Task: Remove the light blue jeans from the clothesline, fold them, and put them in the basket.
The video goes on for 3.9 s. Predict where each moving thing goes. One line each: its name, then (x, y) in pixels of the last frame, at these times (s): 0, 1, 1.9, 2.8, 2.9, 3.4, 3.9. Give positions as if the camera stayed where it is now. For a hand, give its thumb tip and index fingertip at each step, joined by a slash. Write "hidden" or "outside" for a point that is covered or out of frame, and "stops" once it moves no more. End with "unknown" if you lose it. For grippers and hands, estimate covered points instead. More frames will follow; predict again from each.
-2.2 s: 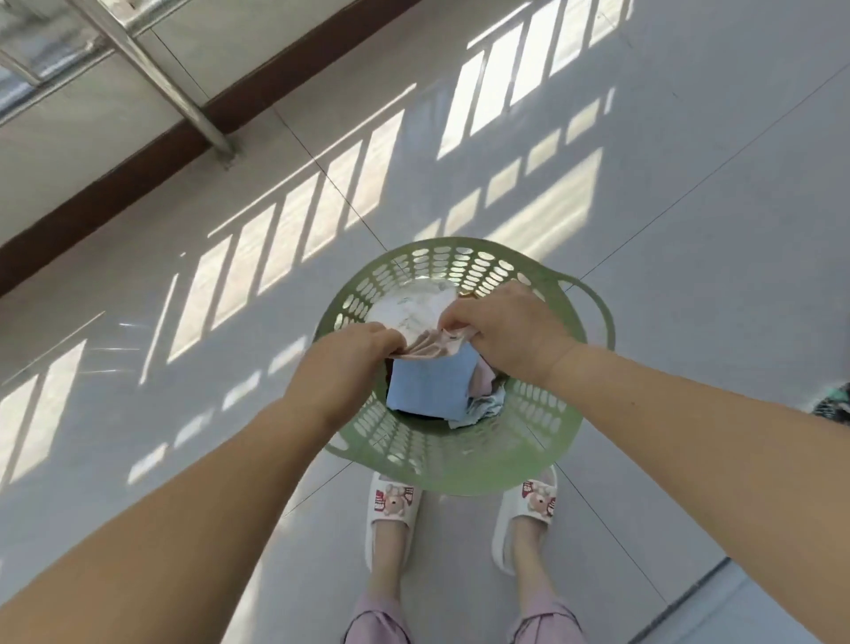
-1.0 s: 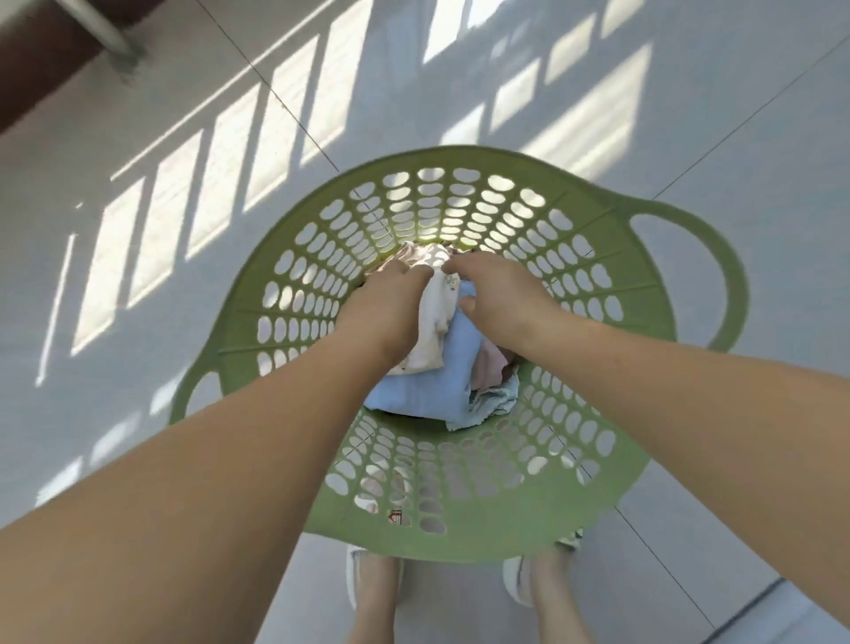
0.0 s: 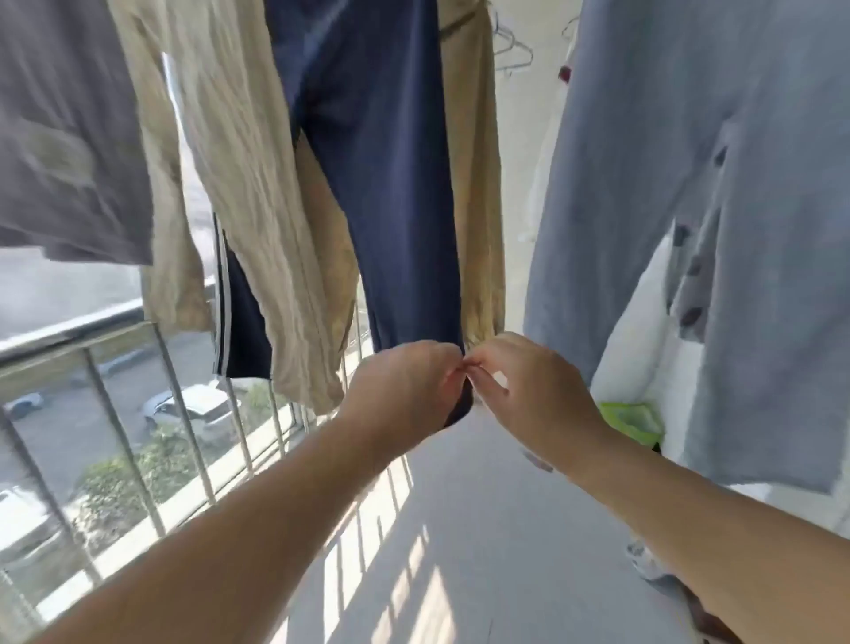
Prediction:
light blue jeans: (704, 186) (704, 186) outside outside outside (700, 116) (578, 289)
left hand: (467, 359)/(456, 373) outside outside outside outside outside (685, 117)/(697, 83)
right hand: (460, 362)/(458, 365) outside outside outside outside outside (678, 231)/(667, 223)

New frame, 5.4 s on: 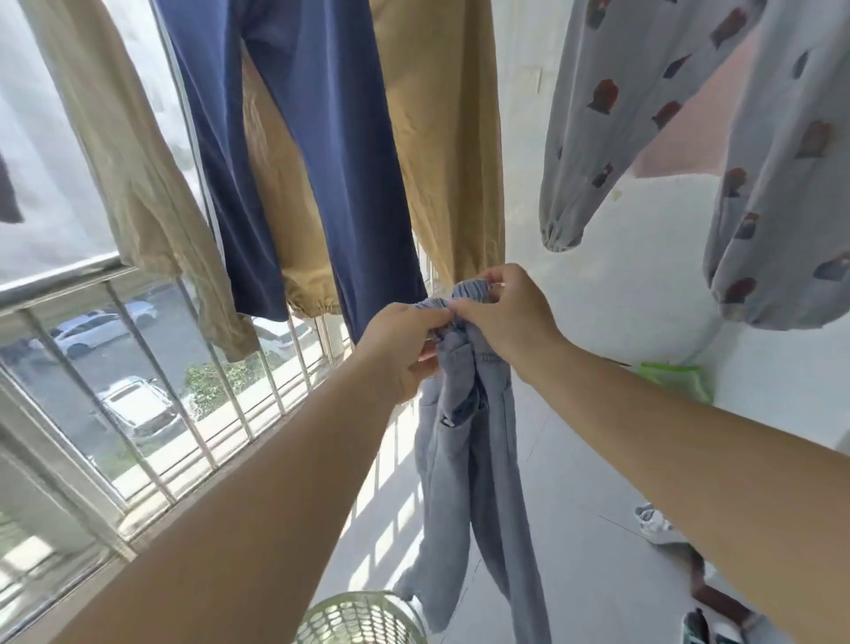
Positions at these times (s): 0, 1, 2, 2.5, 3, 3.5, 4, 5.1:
light blue jeans: (471, 445) (334, 489) (200, 499) (170, 514) (181, 574) (244, 567) outside outside
left hand: (450, 316)/(456, 321) (304, 441)/(307, 409) (126, 446)/(120, 407) (50, 441)/(73, 391) (115, 505)/(120, 460) (202, 532)/(194, 503) outside outside/(316, 631)
right hand: (450, 288)/(475, 273) (354, 406)/(340, 381) (197, 381)/(175, 369) (170, 381)/(150, 361) (196, 456)/(185, 436) (264, 494)/(256, 471) outside (364, 624)/(352, 616)

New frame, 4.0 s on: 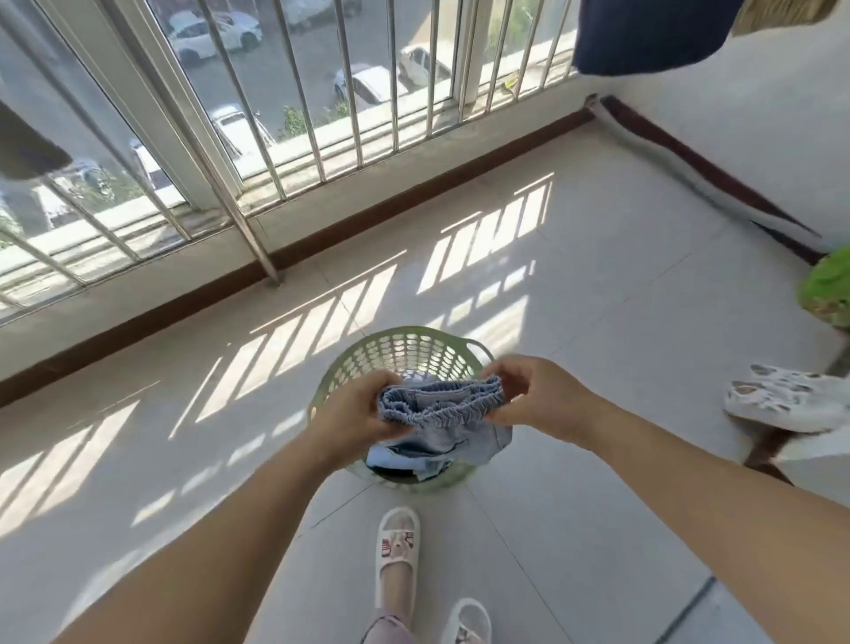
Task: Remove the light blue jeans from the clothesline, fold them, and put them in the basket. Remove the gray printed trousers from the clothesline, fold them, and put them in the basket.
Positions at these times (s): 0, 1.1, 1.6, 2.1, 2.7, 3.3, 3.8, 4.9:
light blue jeans: (442, 418) (420, 373) (417, 396) (421, 396) (416, 395) (418, 403) (418, 403) hidden
left hand: (410, 430)/(407, 400) (399, 355)/(407, 342) (398, 425)/(408, 419) (406, 378)/(412, 367) (393, 438)/(410, 420) (418, 445)/(421, 431) (422, 438)/(425, 425) unknown
right hand: (490, 423)/(478, 394) (451, 354)/(441, 343) (445, 415)/(431, 408) (440, 373)/(430, 366) (438, 418)/(428, 408) (441, 450)/(432, 431) (438, 438)/(428, 427) unknown

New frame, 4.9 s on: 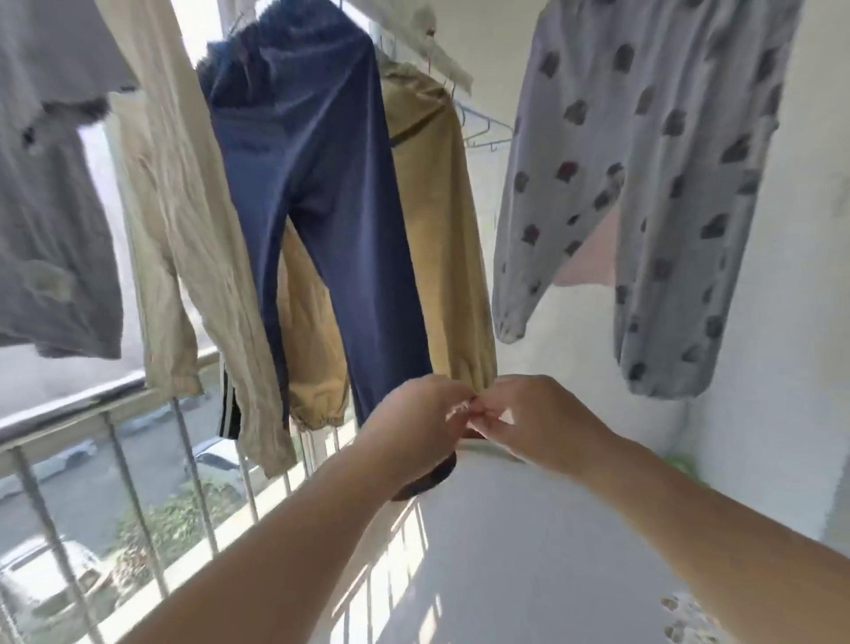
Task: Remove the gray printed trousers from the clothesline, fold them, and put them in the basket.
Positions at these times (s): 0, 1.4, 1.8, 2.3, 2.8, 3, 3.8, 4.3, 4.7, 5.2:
gray printed trousers: (637, 166) (637, 166) (640, 135) (642, 137) (639, 137) (637, 133) (621, 231) (543, 306) (540, 375) (549, 458)
blue wire hanger: hidden outside outside outside outside outside outside (662, 4) hidden hidden
left hand: (467, 402)/(481, 399) outside outside outside outside outside (621, 78)/(600, 67) (648, 134)/(628, 119) (573, 229)/(545, 211) (519, 330)/(507, 339)
right hand: (459, 409)/(453, 415) outside outside outside outside outside (655, 2)/outside (620, 224)/(604, 209) (637, 270)/(649, 261) (599, 320)/(614, 311)

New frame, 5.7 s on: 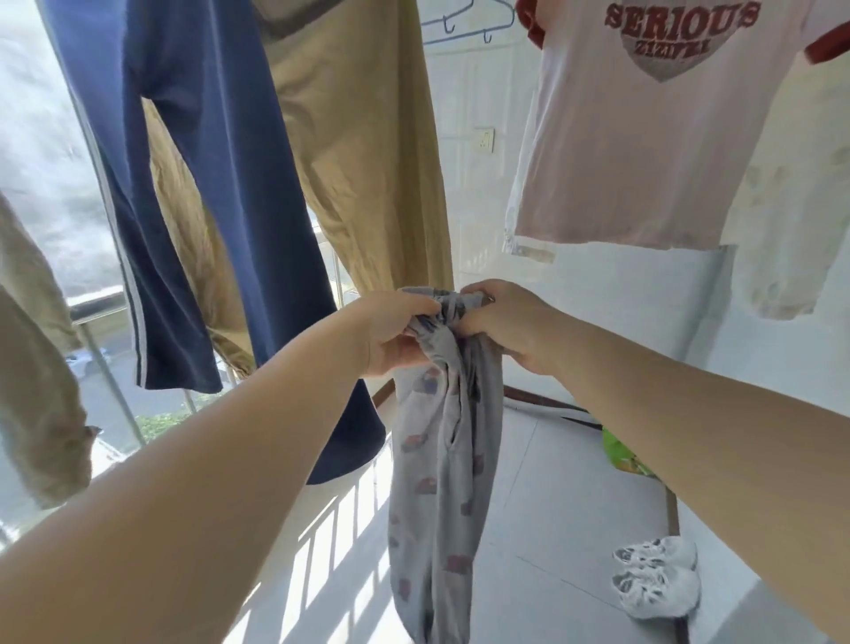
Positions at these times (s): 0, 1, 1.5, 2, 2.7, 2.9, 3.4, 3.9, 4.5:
gray printed trousers: (448, 458) (430, 484) (393, 502) (354, 519) outside outside outside outside outside
left hand: (441, 313)/(448, 313) (387, 349)/(350, 374) (360, 348)/(373, 364) (297, 430)/(261, 351) (145, 609)/(156, 564) outside outside outside outside
right hand: (454, 335)/(449, 319) (418, 317)/(460, 316) (377, 350)/(386, 327) (350, 391)/(318, 352) (234, 599)/(218, 566) outside outside outside outside

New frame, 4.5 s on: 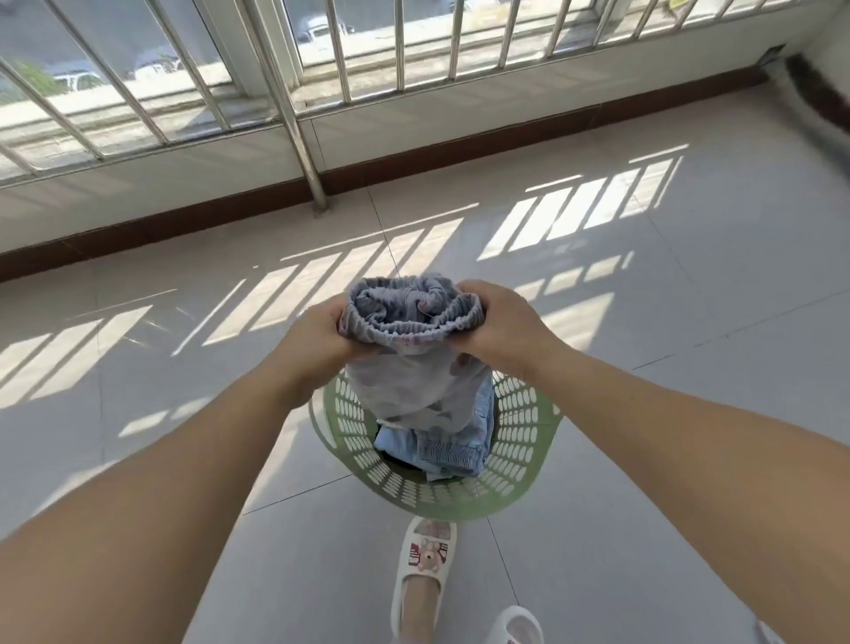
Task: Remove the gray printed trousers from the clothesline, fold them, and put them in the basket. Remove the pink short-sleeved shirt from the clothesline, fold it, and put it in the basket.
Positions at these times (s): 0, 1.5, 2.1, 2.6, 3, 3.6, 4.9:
gray printed trousers: (416, 352) (419, 404) (432, 423) (432, 423) hidden hidden hidden
left hand: (393, 357)/(393, 314) (405, 391)/(396, 361) (417, 405)/(408, 366) (640, 276)/(638, 277) unknown
right hand: (442, 338)/(436, 313) (436, 376)/(442, 356) (458, 382)/(459, 355) (660, 266)/(648, 272) unknown

